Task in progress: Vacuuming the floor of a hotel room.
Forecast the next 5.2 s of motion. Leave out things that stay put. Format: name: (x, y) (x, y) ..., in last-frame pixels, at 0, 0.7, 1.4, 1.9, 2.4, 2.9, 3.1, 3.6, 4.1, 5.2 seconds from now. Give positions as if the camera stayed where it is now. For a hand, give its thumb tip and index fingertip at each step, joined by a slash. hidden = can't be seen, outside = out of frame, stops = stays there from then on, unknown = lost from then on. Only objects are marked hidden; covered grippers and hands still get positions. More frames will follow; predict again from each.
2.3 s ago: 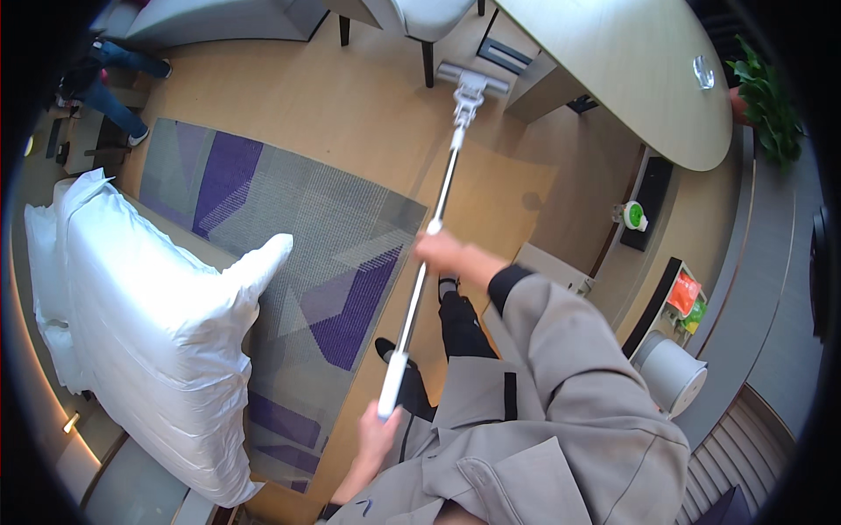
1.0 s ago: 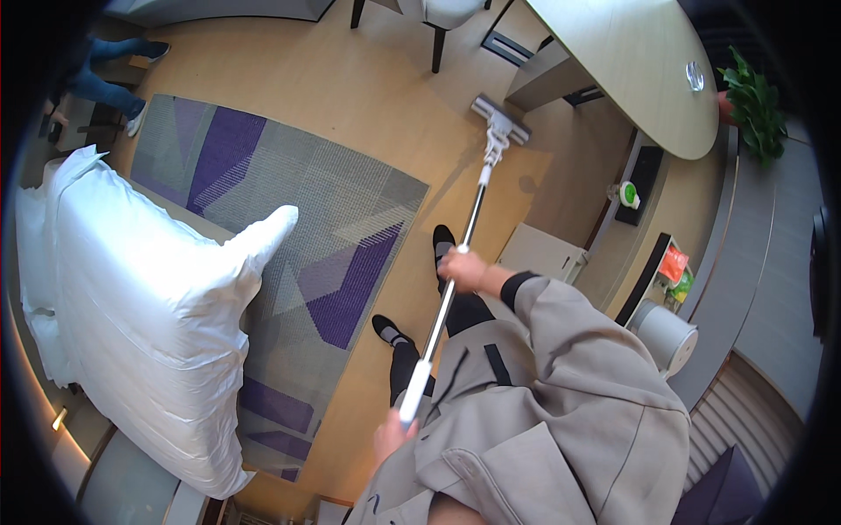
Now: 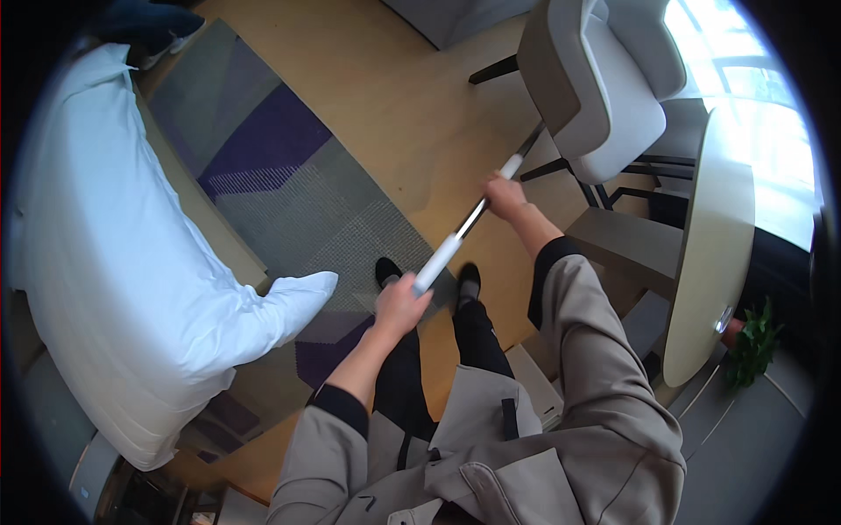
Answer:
white and silver sponge mop: (489, 197) (398, 318) hidden hidden hidden hidden hidden hidden hidden hidden
left hand: (431, 292)/(416, 287) (332, 510)/(315, 510) unknown
right hand: (489, 199)/(488, 195) (388, 341)/(380, 335) outside outside outside outside outside outside outside outside

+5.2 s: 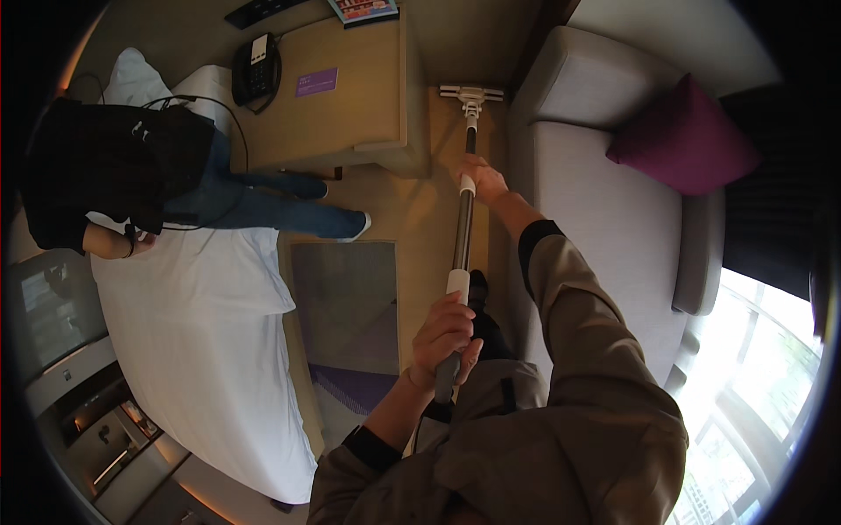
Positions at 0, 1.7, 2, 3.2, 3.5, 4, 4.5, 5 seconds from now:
white and silver sponge mop: (465, 217) (431, 449) (437, 474) (420, 440) (417, 434) (412, 435) (362, 509) (320, 495)
left hand: (478, 336)/(463, 341) outside outside outside outside outside outside outside
right hand: (463, 187)/(459, 175) (444, 402)/(439, 396) (456, 422)/(451, 417) (439, 373)/(429, 369) (442, 366)/(433, 362) (436, 363)/(427, 364) (424, 300)/(422, 301) (178, 68)/(181, 77)

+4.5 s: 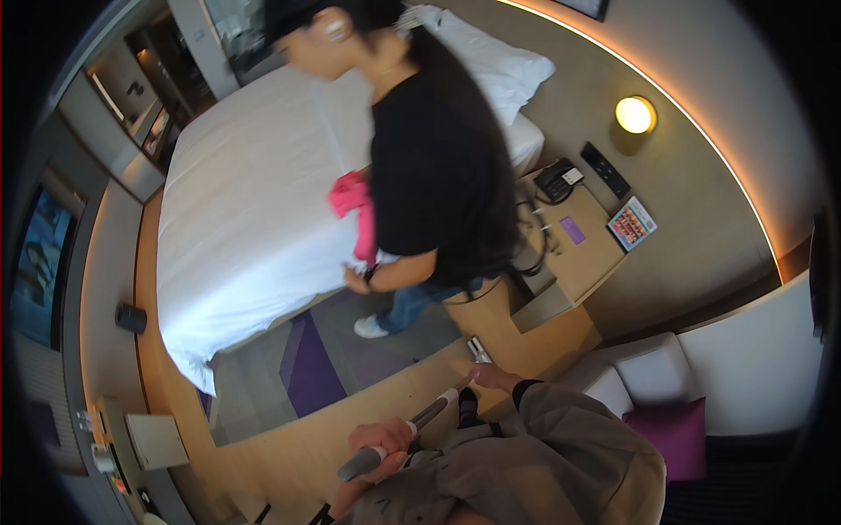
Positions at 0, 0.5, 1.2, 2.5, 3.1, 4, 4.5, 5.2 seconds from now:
white and silver sponge mop: (442, 403) (499, 353) (411, 249) (428, 315) (458, 274) (363, 312) (423, 273) (464, 351)
left hand: (407, 453)/(392, 458) (490, 405)/(467, 412) (342, 237)/(331, 244) (350, 245)/(346, 257) (409, 252)/(395, 263) (258, 291)/(251, 304) (369, 306)/(361, 313) (454, 454)/(465, 445)
right hand: (474, 376)/(470, 375) (594, 164)/(588, 166) (458, 249)/(450, 256) (448, 341)/(442, 335) (458, 288)/(469, 288) (389, 331)/(393, 330) (434, 276)/(438, 273) (470, 331)/(469, 330)

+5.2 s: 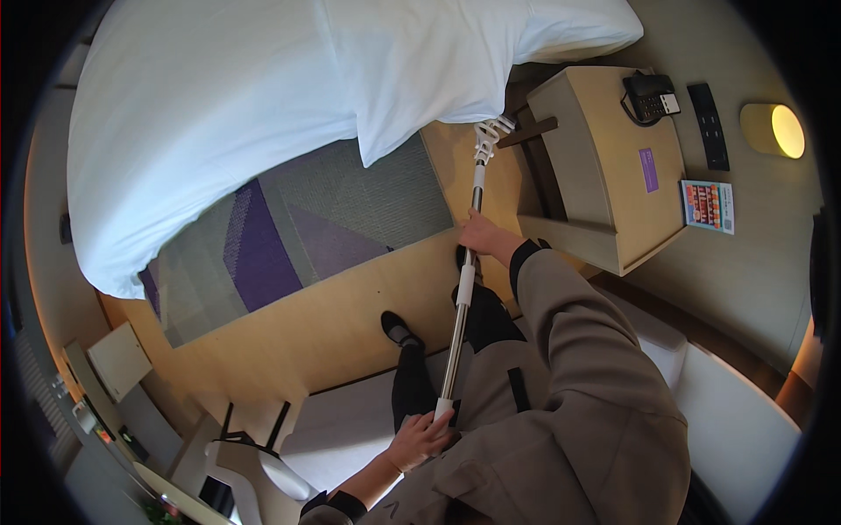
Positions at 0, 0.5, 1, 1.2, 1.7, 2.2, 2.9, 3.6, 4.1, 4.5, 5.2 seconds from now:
white and silver sponge mop: (465, 289) (530, 279) (535, 293) (538, 339) (556, 394) (497, 393) (356, 485) (312, 453) (303, 449) (280, 439) (203, 429)
left hand: (433, 443)/(448, 434) (550, 420)/(556, 414) (564, 422)/(568, 418) (586, 467)/(584, 467) (604, 524)/outside outside outside outside outside outside (156, 481)/(154, 481)
right hand: (474, 246)/(473, 245) (522, 239)/(524, 241) (516, 249)/(519, 243) (520, 299)/(522, 293) (529, 344)/(531, 338) (487, 334)/(492, 322) (366, 428)/(374, 418) (341, 399)/(344, 396) (337, 391)/(347, 391) (321, 389)/(321, 387) (252, 390)/(252, 386)

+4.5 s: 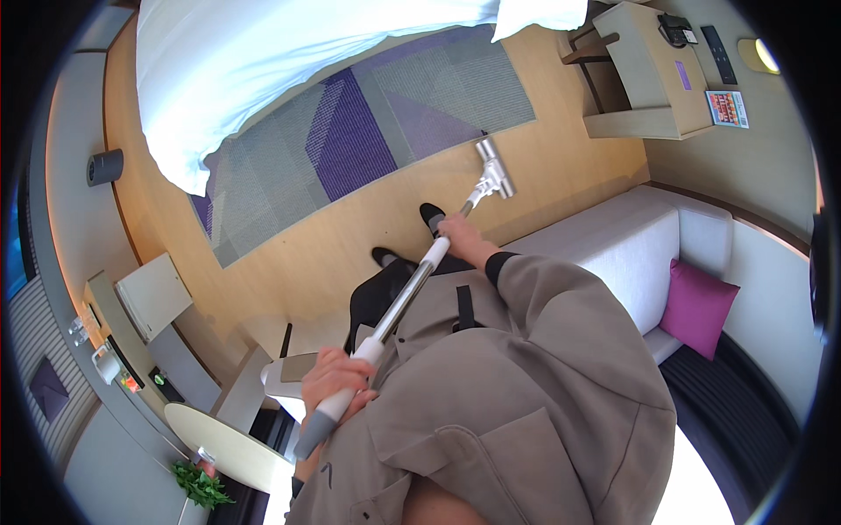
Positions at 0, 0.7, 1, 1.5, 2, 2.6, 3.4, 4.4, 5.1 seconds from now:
white and silver sponge mop: (428, 264) (310, 277) (257, 265) (159, 322) (160, 340) (246, 327) (122, 352) (194, 337) (126, 327)
left hand: (377, 390)/(364, 384) (223, 352)/(218, 356) (167, 327)/(163, 329) (100, 358)/(102, 357) (91, 375)/(92, 369) (170, 360)/(168, 353) (72, 381)/(73, 373) (124, 356)/(124, 348) (67, 345)/(68, 337)
right hand: (445, 241)/(446, 237) (362, 248)/(363, 244) (307, 252)/(308, 246) (194, 306)/(194, 300) (191, 319)/(192, 313) (288, 303)/(291, 298) (148, 330)/(149, 328) (226, 321)/(227, 319) (154, 312)/(155, 309)

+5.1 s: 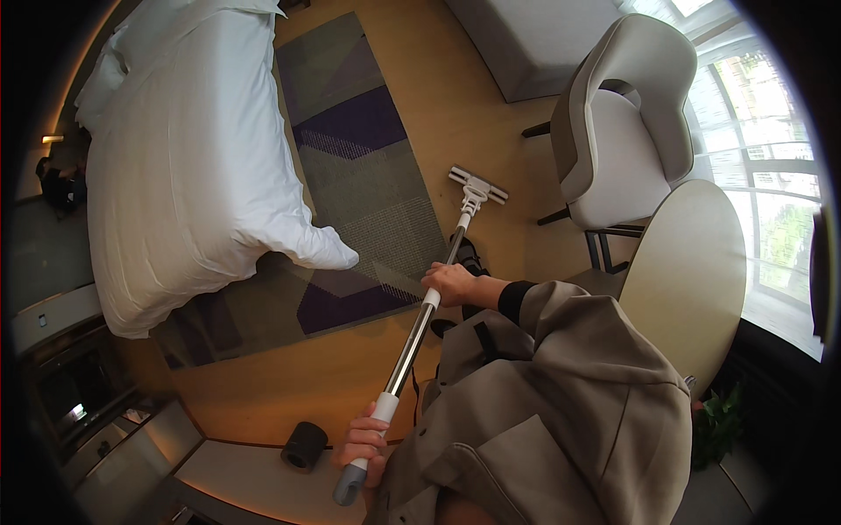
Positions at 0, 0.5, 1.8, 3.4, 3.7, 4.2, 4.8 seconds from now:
white and silver sponge mop: (427, 308) (444, 198) (419, 387) (385, 410) (387, 425) (407, 401) (290, 430)
left hand: (382, 455)/(375, 450) (411, 305)/(400, 313) (378, 509)/(372, 503) (317, 517)/(313, 515) (306, 520)/(304, 515) (325, 470)/(319, 469) (215, 479)/(213, 476)
right hand: (439, 298)/(433, 291) (448, 208)/(446, 204) (431, 364)/(427, 357) (393, 380)/(396, 376) (393, 399)/(390, 393) (420, 370)/(424, 369) (306, 406)/(308, 403)

